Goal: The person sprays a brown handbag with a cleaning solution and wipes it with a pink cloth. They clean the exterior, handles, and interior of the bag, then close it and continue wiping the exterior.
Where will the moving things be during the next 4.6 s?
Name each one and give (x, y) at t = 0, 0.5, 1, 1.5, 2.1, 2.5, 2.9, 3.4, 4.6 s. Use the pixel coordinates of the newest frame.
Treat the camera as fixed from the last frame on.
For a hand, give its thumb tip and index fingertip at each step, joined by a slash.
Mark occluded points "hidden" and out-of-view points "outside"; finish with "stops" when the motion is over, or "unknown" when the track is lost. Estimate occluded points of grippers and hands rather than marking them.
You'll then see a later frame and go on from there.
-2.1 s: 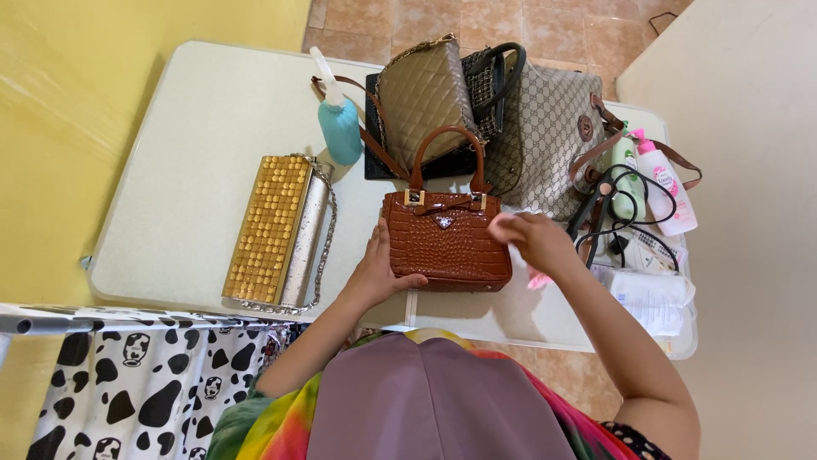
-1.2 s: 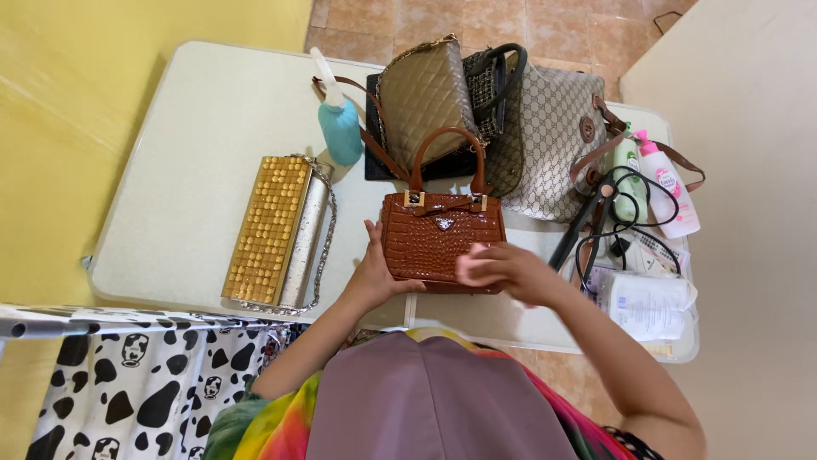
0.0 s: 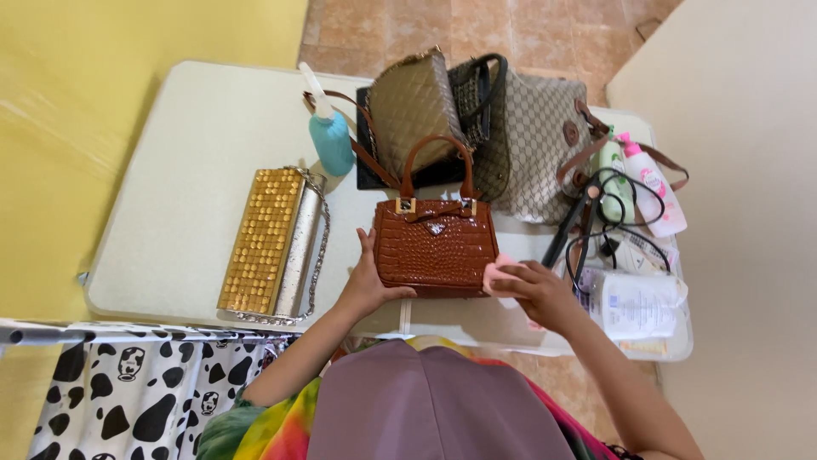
pink cloth: (502, 277) (413, 260) (490, 276) (407, 253) (430, 218) (407, 257) (434, 214) (490, 240) (416, 252)
left hand: (417, 293)/(355, 224) (410, 292)/(354, 228) (420, 296)/(359, 229) (421, 292)/(356, 229) (422, 292)/(355, 228) (417, 293)/(354, 232) (418, 293)/(369, 230) (386, 299)/(357, 251) (384, 297)/(355, 248)
right hand: (510, 286)/(490, 285) (400, 282)/(379, 281) (497, 288)/(481, 286) (409, 263)/(387, 260) (391, 223)/(378, 218) (407, 266)/(384, 265) (394, 219)/(381, 213) (497, 249)/(479, 239) (405, 258)/(382, 258)

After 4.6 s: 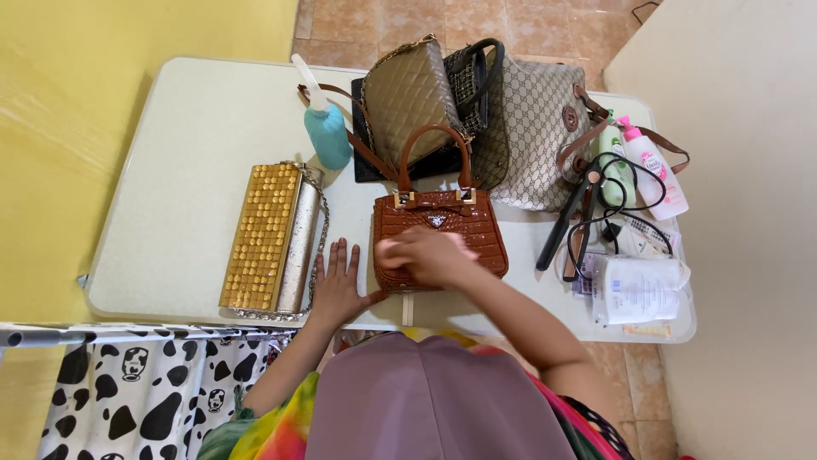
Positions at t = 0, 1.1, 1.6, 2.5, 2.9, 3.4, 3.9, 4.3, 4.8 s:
pink cloth: (419, 250) (410, 261) (480, 250) (478, 260) (403, 257) (487, 262) (401, 257) (468, 252) (404, 253)
right hand: (408, 257)/(385, 257) (401, 278)/(372, 274) (488, 265)/(468, 254) (484, 274)/(463, 265) (390, 277)/(365, 277) (496, 278)/(475, 271) (377, 280)/(358, 267) (472, 271)/(456, 260) (397, 270)/(382, 267)

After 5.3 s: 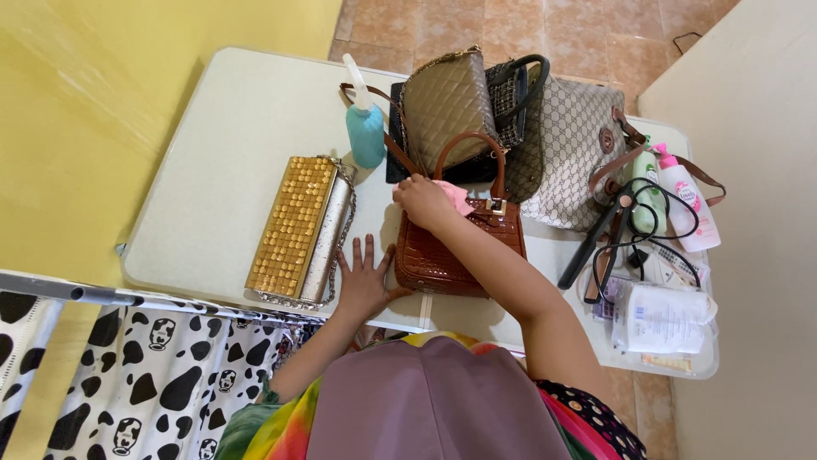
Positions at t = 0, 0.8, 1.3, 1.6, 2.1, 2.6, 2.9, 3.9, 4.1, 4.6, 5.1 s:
pink cloth: (447, 197) (442, 205) (458, 266) (511, 263) (514, 224) (511, 237) (502, 193) (481, 160) (477, 185) (481, 161) (497, 154)
left hand: (413, 291)/(392, 247) (412, 292)/(391, 248) (410, 290)/(391, 245) (410, 290)/(390, 244) (411, 291)/(391, 245) (411, 291)/(391, 245) (413, 283)/(385, 237) (444, 194)/(436, 180) (430, 199)/(432, 188) (435, 199)/(434, 188) (443, 196)/(435, 184)
right hand: (408, 207)/(397, 201) (406, 214)/(392, 208) (447, 280)/(426, 280) (519, 272)/(502, 266) (518, 233)/(508, 223) (509, 243)/(502, 231) (497, 204)/(495, 191) (465, 162)/(455, 142) (444, 187)/(430, 174) (456, 167)/(448, 151) (479, 158)/(480, 138)

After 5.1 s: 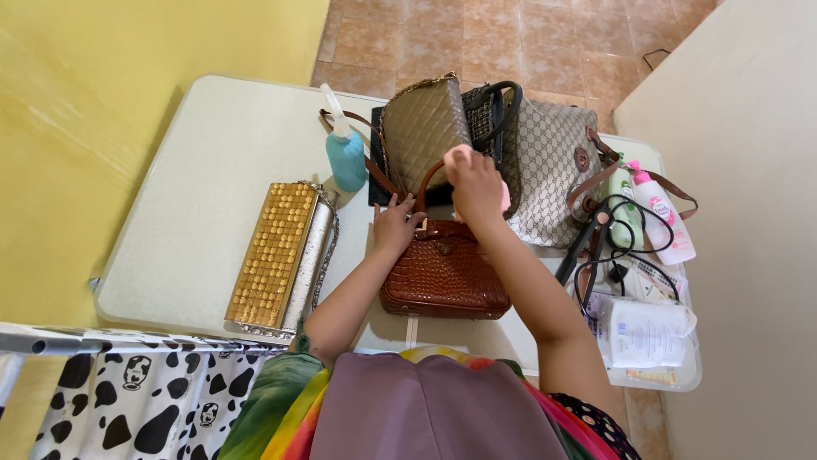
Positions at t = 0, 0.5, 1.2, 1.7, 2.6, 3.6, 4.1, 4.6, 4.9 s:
brown crocodile-pattern handbag: (444, 267) (445, 264) (435, 247) (432, 236) (429, 235) (431, 232) (431, 244) stops
pink cloth: (474, 171) (492, 223) (521, 246) (444, 264) (443, 266) (436, 269) (454, 253) (441, 259) (424, 253)
left hand: (423, 214)/(416, 202) (426, 208)/(415, 197) (413, 260)/(409, 247) (415, 258)/(416, 244) (414, 264)/(418, 246) (413, 260)/(416, 245) (412, 261)/(421, 238) stops
right hand: (457, 175)/(457, 156) (497, 210)/(506, 192) (534, 232)/(550, 209) (411, 284)/(411, 258) (417, 285)/(403, 268) (445, 270)/(447, 244) (465, 255)/(479, 230) (448, 266)/(425, 253) (443, 252)/(427, 242)

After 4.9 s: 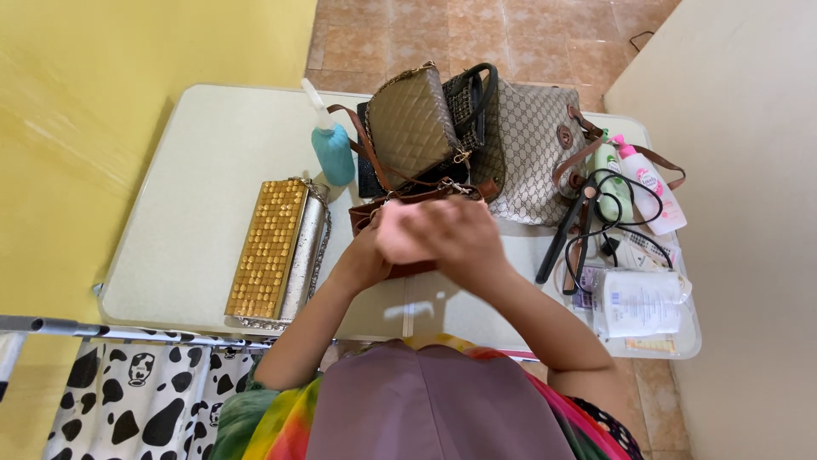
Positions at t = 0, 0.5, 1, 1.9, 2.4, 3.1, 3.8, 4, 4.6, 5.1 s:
brown crocodile-pattern handbag: (419, 226) (418, 237) (419, 238) (414, 241) (416, 239) (416, 237) (407, 241) (415, 240) (414, 242) (429, 236)
pink cloth: (408, 231) (453, 222) (472, 218) (429, 213) (467, 215) (455, 201) (418, 205) (443, 198) (433, 190) (412, 227)
left hand: (404, 246)/(413, 224) (408, 240)/(406, 222) (405, 237)/(401, 222) (404, 238)/(401, 232) (405, 238)/(400, 220) (404, 238)/(401, 219) (402, 238)/(401, 223) (404, 238)/(397, 218) (389, 246)/(357, 202) (375, 241)/(363, 201)
right hand: (428, 229)/(411, 220) (461, 232)/(480, 203) (482, 245)/(489, 195) (409, 235)/(388, 225) (445, 224)/(488, 198) (441, 222)/(461, 190) (405, 226)/(379, 210) (435, 219)/(441, 186) (431, 217)/(424, 188) (375, 249)/(372, 235)

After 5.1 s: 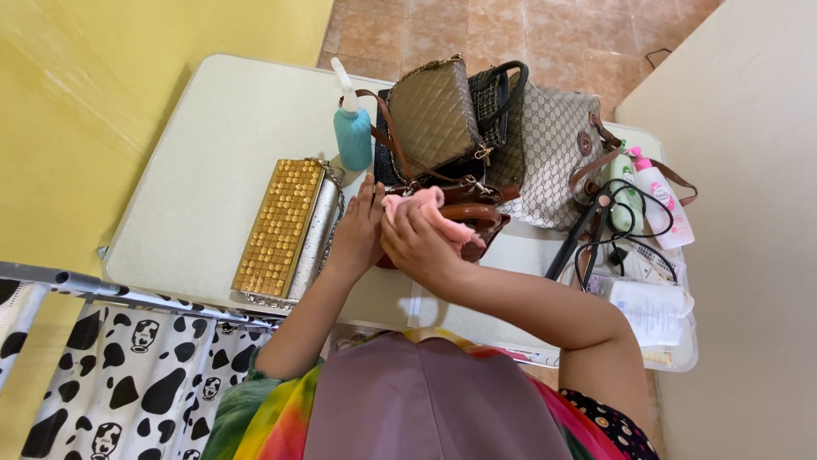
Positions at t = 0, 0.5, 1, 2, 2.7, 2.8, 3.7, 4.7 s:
pink cloth: (431, 216) (443, 212) (478, 173) (482, 269) (432, 226) (436, 226) (461, 236) (437, 237)
left hand: (388, 228)/(381, 186) (396, 233)/(390, 193) (398, 232)/(392, 192) (394, 226)/(387, 188) (391, 226)/(391, 193) (390, 226)/(398, 199) (411, 237)/(411, 203) (409, 246)/(408, 203)
right hand: (393, 235)/(390, 220) (403, 231)/(398, 224) (485, 203)/(473, 160) (485, 298)/(471, 268) (406, 249)/(397, 219) (414, 249)/(399, 219) (463, 259)/(458, 231) (436, 253)/(423, 230)

